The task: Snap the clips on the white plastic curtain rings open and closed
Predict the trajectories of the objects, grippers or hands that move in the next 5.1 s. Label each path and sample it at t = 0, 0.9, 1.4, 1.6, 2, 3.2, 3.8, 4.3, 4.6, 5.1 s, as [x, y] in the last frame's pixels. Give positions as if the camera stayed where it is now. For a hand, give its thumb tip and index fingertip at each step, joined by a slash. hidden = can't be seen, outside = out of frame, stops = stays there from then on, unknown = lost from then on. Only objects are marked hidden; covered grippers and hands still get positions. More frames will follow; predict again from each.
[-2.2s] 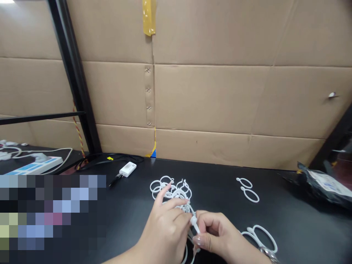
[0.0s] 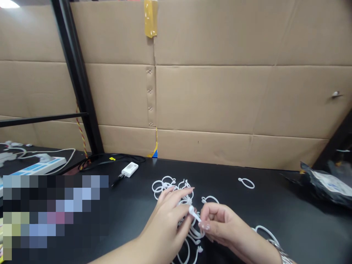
white plastic curtain ring: [196, 217] [200, 223] [198, 222] [198, 225] [194, 217] [197, 226] [197, 226] hidden hidden hidden
white plastic curtain ring: [247, 183] [247, 183] [247, 183] [247, 183] [247, 183] hidden [236, 182] [200, 210] [200, 208] [196, 218]
left hand: [188, 212]/[196, 216] [191, 220]/[195, 220] [187, 216]/[192, 223] [187, 217]/[194, 225] [183, 211]/[189, 223] [182, 196]/[180, 200] [182, 196]/[187, 192] [193, 211]/[193, 224] [193, 207]/[193, 219] [195, 223]/[193, 229]
right hand: [202, 225]/[204, 228] [198, 232]/[197, 262] [197, 228]/[200, 260] [198, 234]/outside [195, 225]/[198, 255] unknown

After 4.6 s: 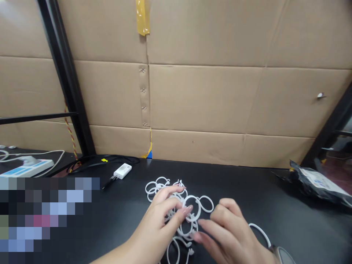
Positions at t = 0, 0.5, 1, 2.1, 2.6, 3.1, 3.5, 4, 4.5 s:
white plastic curtain ring: [191, 208] [188, 219] [190, 221] [191, 216] [194, 223] [196, 229] [194, 226] [201, 220] [187, 225]
left hand: [186, 208]/[185, 219] [187, 224]/[186, 229] [185, 223]/[186, 223] [185, 222]/[187, 220] [192, 232]/[190, 237] [197, 237]/[192, 249] [194, 232]/[193, 251] [200, 232]/[196, 256] [182, 206]/[180, 218]
right hand: [202, 228]/[198, 224] [202, 216]/[191, 215] [200, 216]/[203, 231] [202, 210]/[204, 227] [201, 216]/[204, 234] [200, 222]/[203, 239] [197, 219]/[199, 236] [205, 207]/[208, 229] [237, 212]/[234, 206]

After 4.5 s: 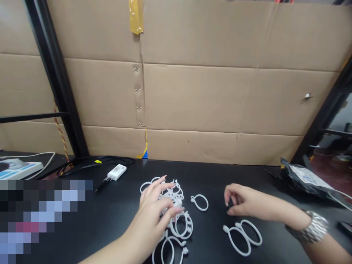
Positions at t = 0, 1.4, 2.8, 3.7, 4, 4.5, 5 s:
white plastic curtain ring: [239, 241] [228, 228] [187, 217] [170, 237] [170, 237] hidden hidden
white plastic curtain ring: [251, 232] [251, 232] [251, 232] [250, 235] [232, 220] [230, 221] [187, 211]
left hand: [177, 205]/[175, 218] [176, 199]/[175, 208] [185, 215]/[188, 223] [175, 206]/[175, 210] [177, 210]/[174, 212] [177, 209]/[179, 208] [185, 221]/[182, 214]
right hand: [231, 209]/[228, 204] [234, 217]/[230, 219] [189, 225]/[198, 228] [249, 225]/[244, 219] [239, 217]/[241, 216] [234, 214]/[234, 215] [197, 210]/[197, 215]

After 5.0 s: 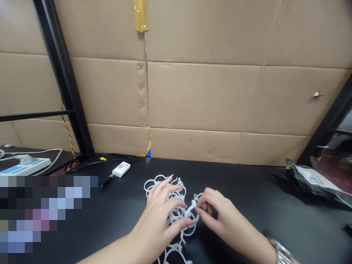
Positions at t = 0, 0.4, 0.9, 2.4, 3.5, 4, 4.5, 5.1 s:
white plastic curtain ring: [191, 209] [190, 215] [193, 218] [194, 226] [195, 227] [194, 213] [191, 227] [191, 227]
left hand: [188, 218]/[186, 212] [190, 219]/[187, 226] [195, 225]/[190, 238] [197, 231]/[196, 255] [198, 233]/[195, 260] [194, 219]/[195, 241] [178, 199]/[174, 203] [177, 190]/[180, 187]
right hand: [200, 208]/[200, 213] [196, 219]/[193, 219] [195, 215]/[188, 223] [195, 219]/[197, 238] [200, 221]/[199, 239] [192, 201]/[199, 225] [204, 211]/[208, 203] [205, 196]/[210, 201]

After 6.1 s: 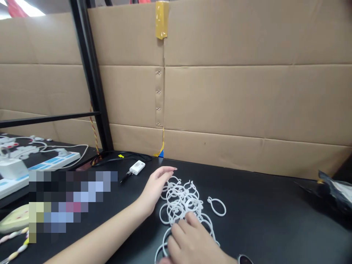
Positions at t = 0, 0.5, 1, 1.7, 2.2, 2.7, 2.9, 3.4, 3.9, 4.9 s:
white plastic curtain ring: hidden [190, 220] [190, 220] [192, 223] [213, 212] [203, 228] [200, 223] [198, 212] [200, 219] [191, 201]
pile of white curtain rings: [183, 205] [184, 190] [192, 189] stops
left hand: [172, 172]/[176, 170] [170, 169]/[171, 164] [171, 169]/[171, 166] unknown
right hand: [159, 251]/[175, 249] [191, 202]/[194, 210] [195, 203]/[198, 213] [199, 222]/[200, 233] [214, 196]/[222, 214] [207, 212]/[212, 224] [207, 210]/[208, 219] [200, 229]/[204, 226] [208, 225]/[208, 236] [214, 209]/[211, 213]

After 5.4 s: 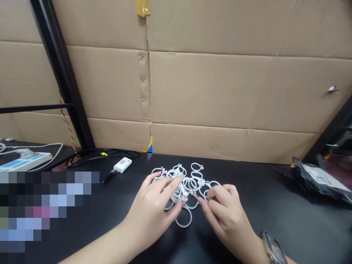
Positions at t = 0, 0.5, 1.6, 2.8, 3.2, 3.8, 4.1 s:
white plastic curtain ring: [180, 194] [180, 193] [180, 194] [193, 222] [194, 229] [196, 238] [196, 241]
left hand: [180, 196]/[187, 178] [181, 196]/[187, 178] [181, 198]/[188, 178] [191, 222]/[199, 204] [193, 229]/[201, 208] [203, 240]/[201, 208] [199, 242]/[198, 211]
right hand: [203, 199]/[197, 201] [206, 199]/[196, 192] [201, 207]/[205, 181] [204, 247]/[205, 229] [214, 263]/[206, 229] [251, 248]/[222, 252] [251, 262]/outside

